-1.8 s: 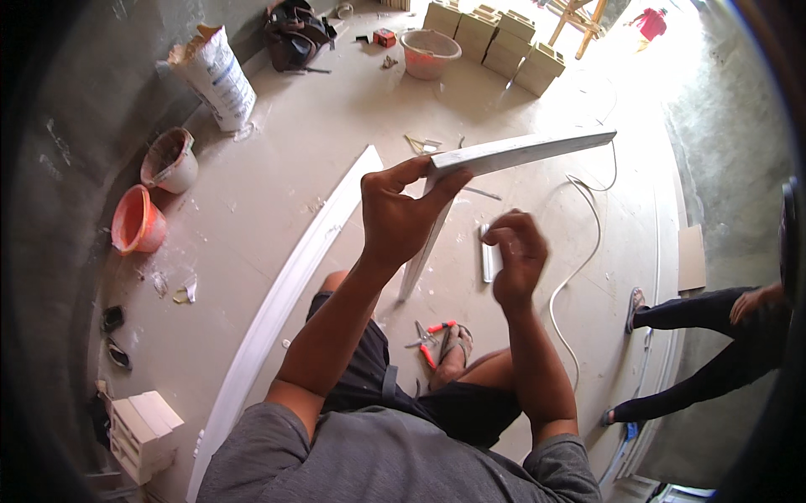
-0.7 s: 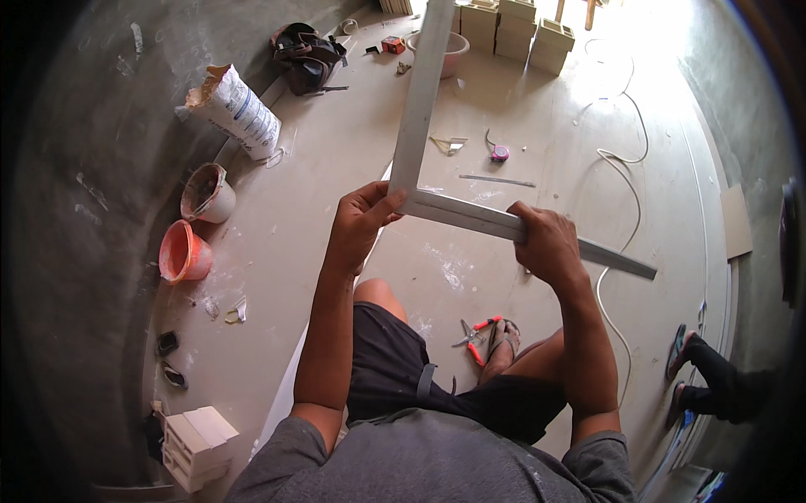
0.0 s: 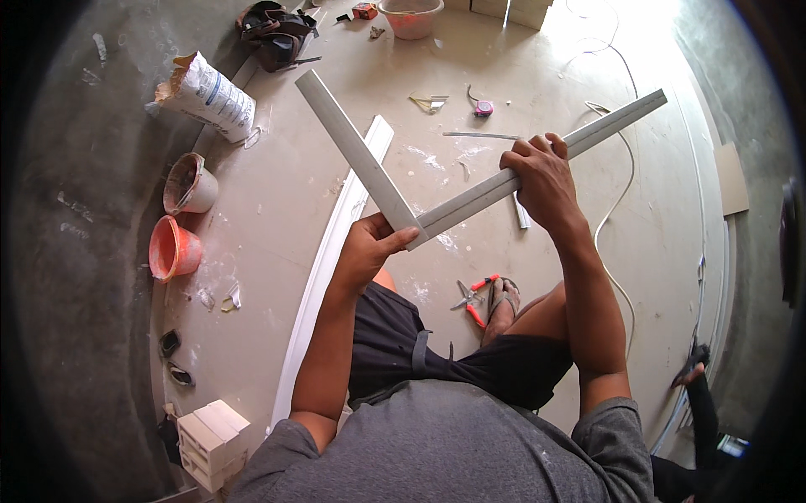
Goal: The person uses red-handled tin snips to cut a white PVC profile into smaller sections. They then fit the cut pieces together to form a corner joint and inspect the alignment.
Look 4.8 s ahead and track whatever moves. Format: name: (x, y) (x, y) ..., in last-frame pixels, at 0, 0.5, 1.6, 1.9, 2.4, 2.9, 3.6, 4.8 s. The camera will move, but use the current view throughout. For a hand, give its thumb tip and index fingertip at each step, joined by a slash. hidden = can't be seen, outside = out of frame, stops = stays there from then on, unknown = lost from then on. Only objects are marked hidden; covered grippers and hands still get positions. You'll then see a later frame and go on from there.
L-shaped grey profile assembly: (472, 201) (474, 196) (490, 179) (484, 170) (472, 165) (444, 205) (445, 190) (397, 113)
left hand: (416, 231)/(413, 223) (417, 237)/(411, 240) (417, 202)/(419, 206) (405, 181)/(422, 189) (356, 115)/(380, 116) (347, 132)/(381, 141) (306, 142)/(383, 127) (312, 98)/(377, 60)
right hand: (520, 169)/(507, 169) (511, 169)/(501, 169) (531, 172)/(518, 165) (535, 174)/(523, 166) (528, 177)/(517, 166) (505, 197)/(504, 192) (502, 196)/(504, 190) (446, 183)/(470, 141)

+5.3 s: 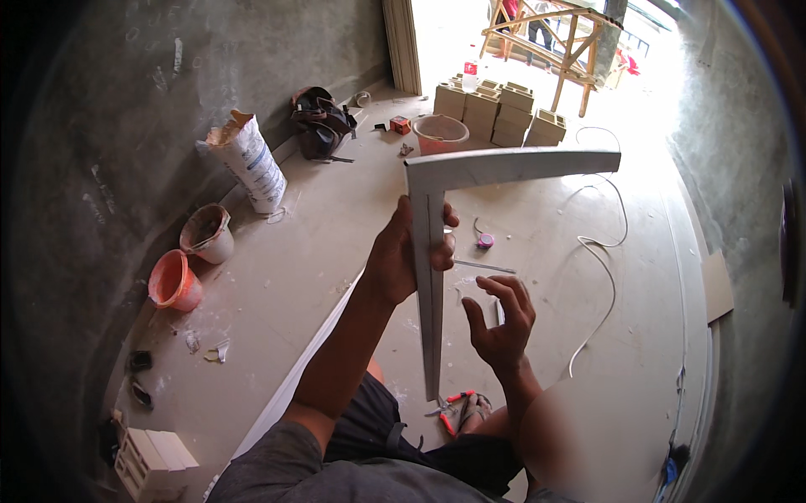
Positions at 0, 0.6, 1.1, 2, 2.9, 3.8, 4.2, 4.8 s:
L-shaped grey profile assembly: (428, 239) (446, 281) (402, 278) (385, 260) (396, 323) (366, 289) (323, 184) (447, 283)
red-handled tin snips: (447, 410) (447, 410) (447, 410) (461, 342) (472, 273) (435, 369) (439, 395) (439, 395)
left hand: (390, 194)/(444, 207) (427, 262)/(465, 256) (388, 244)/(421, 229) (388, 272)/(381, 260) (405, 332)/(393, 318) (372, 293)/(360, 298) (328, 197)/(333, 203) (377, 285)/(409, 281)
right hand: (463, 302)/(481, 282) (534, 252)/(532, 235) (459, 335)/(470, 320) (454, 347)/(459, 344) (503, 245)/(481, 252) (433, 373)/(443, 372) (401, 355)/(407, 360) (543, 255)/(535, 266)

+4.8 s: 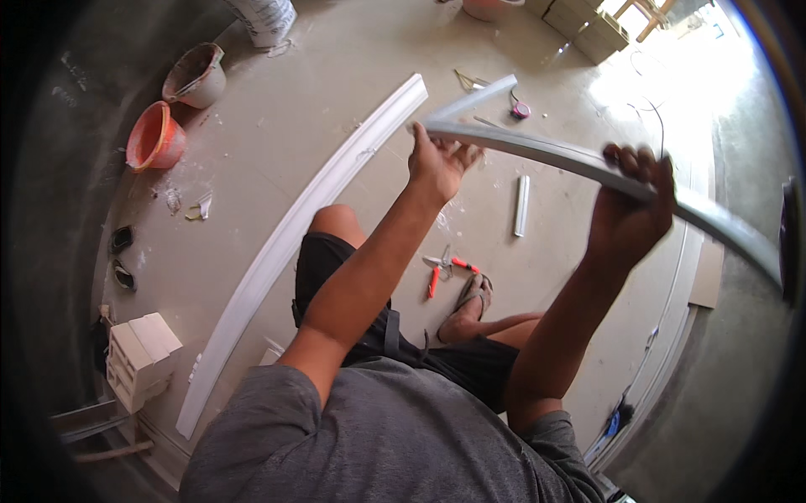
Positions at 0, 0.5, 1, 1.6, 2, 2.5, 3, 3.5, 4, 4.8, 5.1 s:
L-shaped grey profile assembly: (516, 143) (492, 146) (488, 142) (454, 123) (449, 138) (478, 143) (493, 150) (487, 152) (478, 156) hidden hidden
short grey profile piece: (521, 206) (521, 206) (521, 206) (521, 206) (524, 198) (610, 68) (581, 71) (615, 87) (547, 131) (526, 117) (516, 135)
left hand: (412, 125)/(451, 129) (461, 154)/(454, 104) (508, 167)/(491, 166) (488, 135)/(471, 147) (487, 142)/(468, 156) (502, 164)/(481, 166) (520, 158)/(495, 123) (568, 131)/(534, 75) (567, 134)/(528, 83) (556, 125)/(533, 95) (551, 134)/(525, 100)
right hand: (659, 163)/(644, 171) (440, 165)/(455, 174) (424, 188)/(433, 174) (544, 184)/(549, 178) (507, 219)/(524, 211) (584, 131)/(588, 95) (594, 103)/(549, 75) (606, 106)/(566, 73) outside outside outside

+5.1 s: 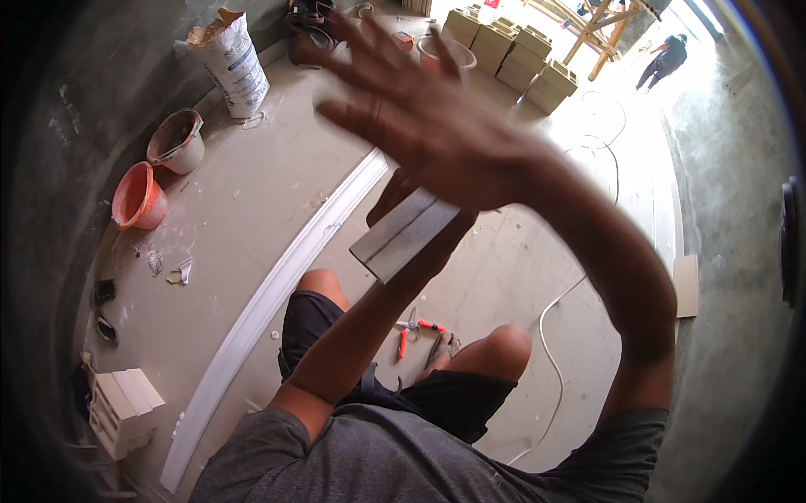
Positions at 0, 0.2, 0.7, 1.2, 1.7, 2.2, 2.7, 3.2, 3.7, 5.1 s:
L-shaped grey profile assembly: hidden hidden (447, 222) (359, 212) (402, 225) (521, 158) (469, 107) (428, 172) (389, 180) (408, 212)
short grey profile piece: (418, 224) (414, 221) (429, 206) (489, 290) hidden hidden hidden hidden hidden hidden
left hand: (472, 203)/(445, 178) (466, 204)/(437, 171) (473, 207)/(436, 166) (362, 209)/(377, 215) (218, 196)/(251, 196) (333, 201)/(371, 198) (480, 163)/(522, 65) (429, 185)/(439, 158) (423, 185)/(383, 186) (394, 205)/(384, 184)
right hand: (323, 122)/(304, 47) (338, 147)/(313, 87) (501, 192)/(493, 163) (483, 306)/(493, 310) (461, 286)/(472, 273) (522, 158)/(524, 145) (477, 173)/(485, 169) (432, 228)/(439, 222) (409, 237)/(423, 232) (412, 239)/(414, 248)

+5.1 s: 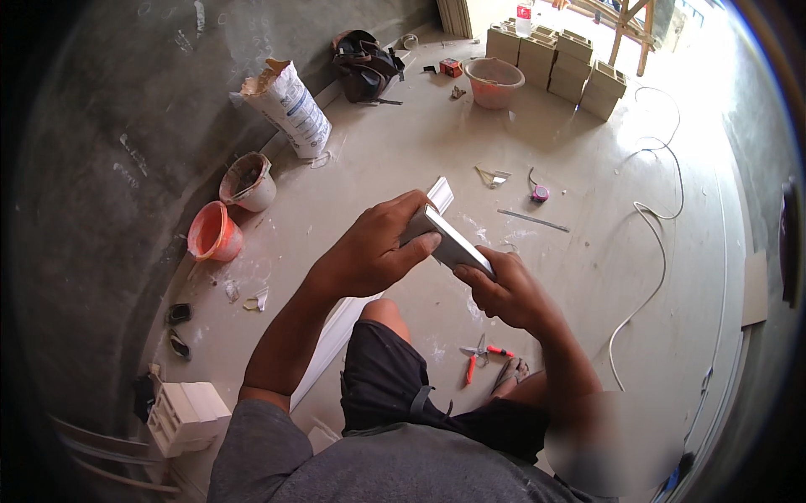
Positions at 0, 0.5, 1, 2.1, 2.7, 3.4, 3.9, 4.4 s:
L-shaped grey profile assembly: (453, 244) (453, 252) (452, 258) (450, 263) (452, 262) (460, 258) (472, 261) (481, 249)
left hand: (436, 239)/(428, 220) (440, 237)/(431, 241) (440, 236)/(430, 248) (436, 238)/(429, 249) (436, 237)/(429, 248) (443, 233)/(440, 245) (451, 237)/(449, 247) (465, 226)/(454, 241)
right hand: (460, 269)/(466, 277) (457, 268)/(461, 286) (454, 268)/(458, 288) (449, 271)/(468, 300) (450, 271)/(471, 297) (462, 267)/(478, 297) (469, 267)/(482, 295) (482, 253)/(485, 263)

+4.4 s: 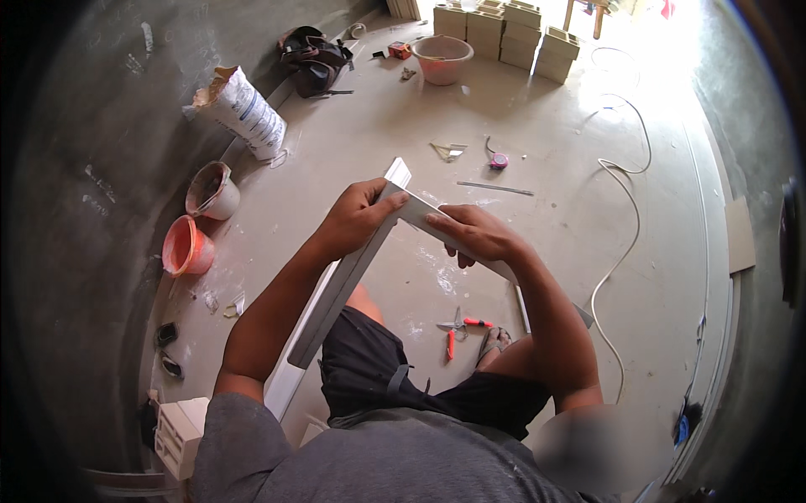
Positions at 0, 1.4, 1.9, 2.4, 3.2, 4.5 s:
L-shaped grey profile assembly: (426, 216) (499, 229) (500, 231) (430, 208) (420, 202) (419, 15)
left hand: (403, 196)/(395, 212) (387, 191)/(391, 208) (387, 196)/(395, 215) (394, 193)/(399, 208) (398, 191)/(396, 200) (355, 105)/(347, 90)
right hand: (425, 220)/(435, 232) (405, 221)/(435, 209) (407, 224)/(438, 212) (413, 222)/(444, 211) (410, 225)/(437, 186) (409, 38)/(422, 9)

